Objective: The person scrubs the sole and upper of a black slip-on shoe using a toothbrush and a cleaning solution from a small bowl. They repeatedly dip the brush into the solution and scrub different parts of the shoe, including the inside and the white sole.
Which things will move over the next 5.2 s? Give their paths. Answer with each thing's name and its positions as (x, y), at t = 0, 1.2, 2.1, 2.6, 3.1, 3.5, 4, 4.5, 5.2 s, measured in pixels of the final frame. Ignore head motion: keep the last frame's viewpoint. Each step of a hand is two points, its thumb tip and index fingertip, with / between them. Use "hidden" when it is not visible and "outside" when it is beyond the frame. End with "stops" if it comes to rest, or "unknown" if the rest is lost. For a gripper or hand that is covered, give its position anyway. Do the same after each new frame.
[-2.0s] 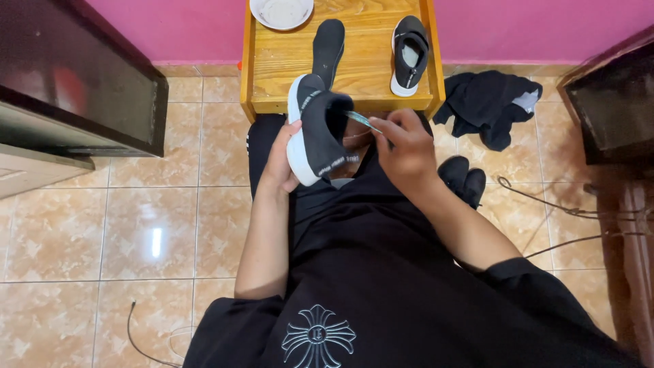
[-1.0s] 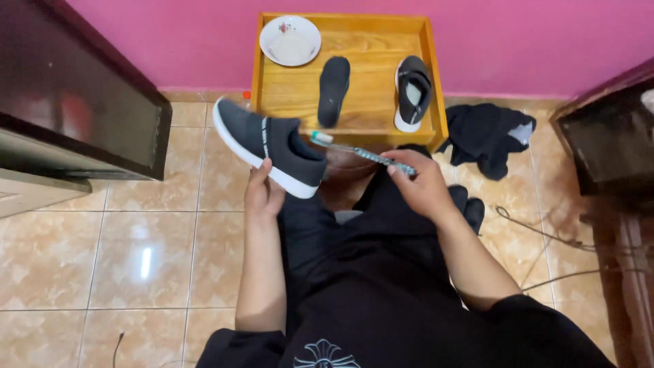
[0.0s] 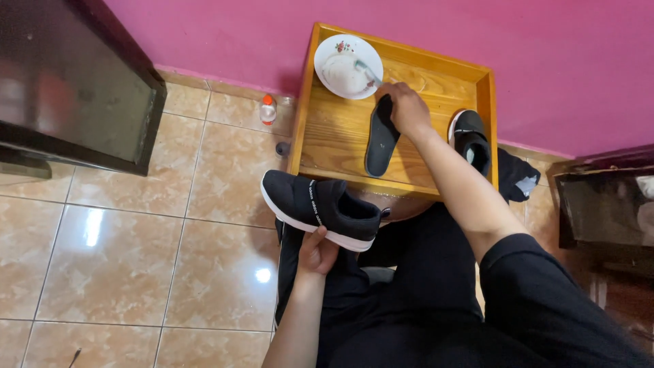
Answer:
black slip-on shoe with white sole: (319, 209) (325, 217) (404, 282) (411, 290) (420, 297) (423, 303) (457, 323) (459, 325) (477, 346)
teal toothbrush: (374, 78) (431, 149) (458, 272) (488, 278) (499, 278) (523, 277) (512, 285) (485, 286) (491, 289)
left hand: (324, 226)/(321, 203) (353, 243)/(339, 218) (438, 296)/(420, 257) (431, 289)/(417, 251) (436, 308)/(431, 268) (442, 297)/(443, 259) (455, 325)/(467, 290) (462, 308)/(480, 278) (458, 341)/(488, 322)
right hand: (394, 100)/(380, 87) (458, 164)/(457, 157) (464, 292)/(455, 262) (524, 270)/(501, 266) (549, 266)/(518, 265) (580, 273)/(550, 264) (562, 271)/(536, 269) (503, 275)/(486, 267) (528, 276)/(501, 272)

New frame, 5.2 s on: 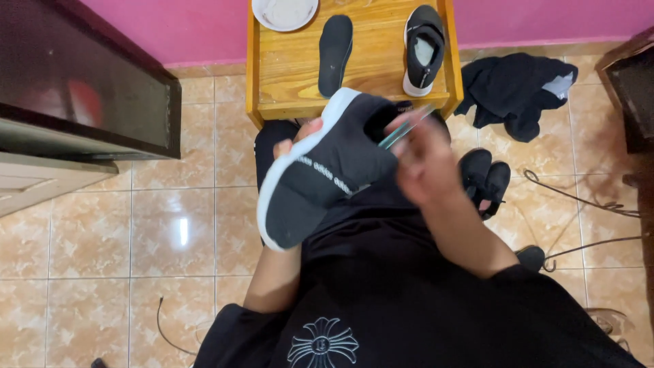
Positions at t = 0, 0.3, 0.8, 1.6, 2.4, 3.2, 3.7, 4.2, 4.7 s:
black slip-on shoe with white sole: (326, 166) (337, 178) (333, 175) (317, 173) (299, 165) (295, 162) (282, 154) (283, 149) (294, 150)
teal toothbrush: (388, 141) (381, 151) (392, 146) (398, 138) (395, 122) (380, 127) (399, 112) (392, 118) (369, 134)
left hand: (318, 168)/(318, 135) (322, 169)/(321, 138) (342, 169)/(333, 163) (337, 180)/(331, 170) (331, 178)/(326, 161) (332, 175)/(328, 156) (334, 170)/(330, 150) stops
right hand: (419, 117)/(395, 123) (402, 121)/(383, 134) (426, 116)/(404, 122) (453, 107)/(431, 112) (446, 94)/(419, 102) (425, 103)/(399, 108) (452, 90)/(426, 92) (432, 96)/(414, 99) (404, 117)/(386, 120)

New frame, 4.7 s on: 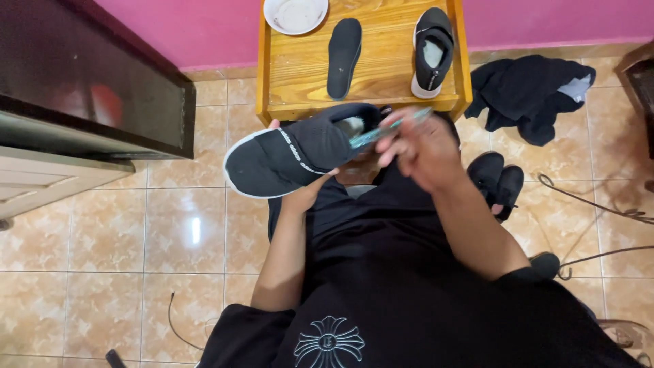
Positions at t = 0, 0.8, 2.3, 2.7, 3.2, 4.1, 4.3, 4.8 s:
black slip-on shoe with white sole: (298, 151) (311, 154) (309, 155) (311, 158) (327, 165) (316, 165) (311, 162) (301, 150)
teal toothbrush: (372, 135) (382, 125) (378, 152) (375, 150) (387, 142) (378, 156) (380, 152) (374, 142)
left hand: (342, 168)/(335, 151) (342, 167)/(333, 154) (345, 178)/(326, 147) (339, 171)/(326, 148) (339, 169)/(323, 146) (339, 159)/(321, 137) (340, 168)/(320, 145) (335, 164)/(314, 144)
right hand: (406, 118)/(388, 121) (419, 104)/(400, 104) (411, 129)/(385, 138) (408, 123)/(387, 130) (413, 128)/(390, 128) (389, 157)/(374, 153) (391, 146)/(375, 144) (400, 132)/(380, 134)

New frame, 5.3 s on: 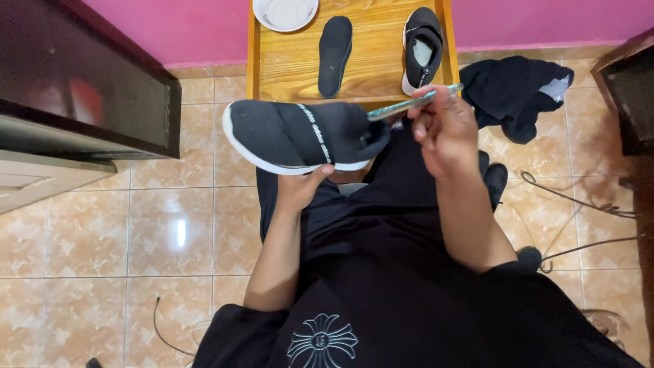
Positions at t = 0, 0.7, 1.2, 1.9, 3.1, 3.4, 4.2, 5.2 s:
black slip-on shoe with white sole: (305, 136) (300, 147) (318, 145) (329, 145) (331, 144) (325, 140) (322, 140) (306, 136)
teal toothbrush: (401, 106) (434, 126) (393, 162) (387, 190) (377, 165) (393, 174) (379, 185) (371, 222)
left hand: (330, 167)/(314, 138) (266, 141)/(284, 124) (285, 140)/(314, 133) (306, 139)/(329, 145) (291, 134)/(329, 132) (286, 136)/(328, 133) (283, 140)/(322, 128) (270, 151)/(299, 132)
right hand: (444, 88)/(417, 92) (497, 134)/(475, 121) (407, 182)/(398, 171) (403, 226)/(395, 208) (391, 209)/(378, 189) (409, 204)/(401, 185) (395, 214)/(388, 203) (399, 251)/(389, 244)

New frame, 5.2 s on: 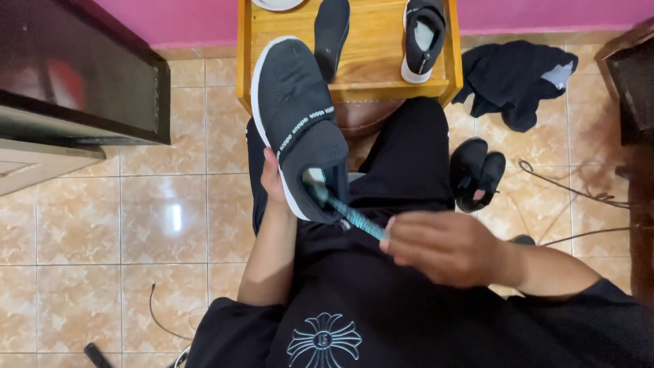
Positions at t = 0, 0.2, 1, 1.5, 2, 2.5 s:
black slip-on shoe with white sole: (299, 129) (297, 129) (307, 129) (324, 129) (332, 107) (368, 71)
teal toothbrush: (367, 225) (367, 226) (383, 120) (384, 114) (384, 109) (415, 86)
left hand: (261, 144)/(292, 124) (261, 141)/(290, 121) (313, 140)/(305, 133) (326, 136)/(315, 123) (324, 138)/(304, 113) (316, 132)/(317, 121)
right hand: (395, 255)/(384, 249) (398, 256)/(386, 250) (382, 151)/(377, 142) (359, 148)/(375, 139) (365, 131)/(381, 129) (397, 103)/(403, 104)

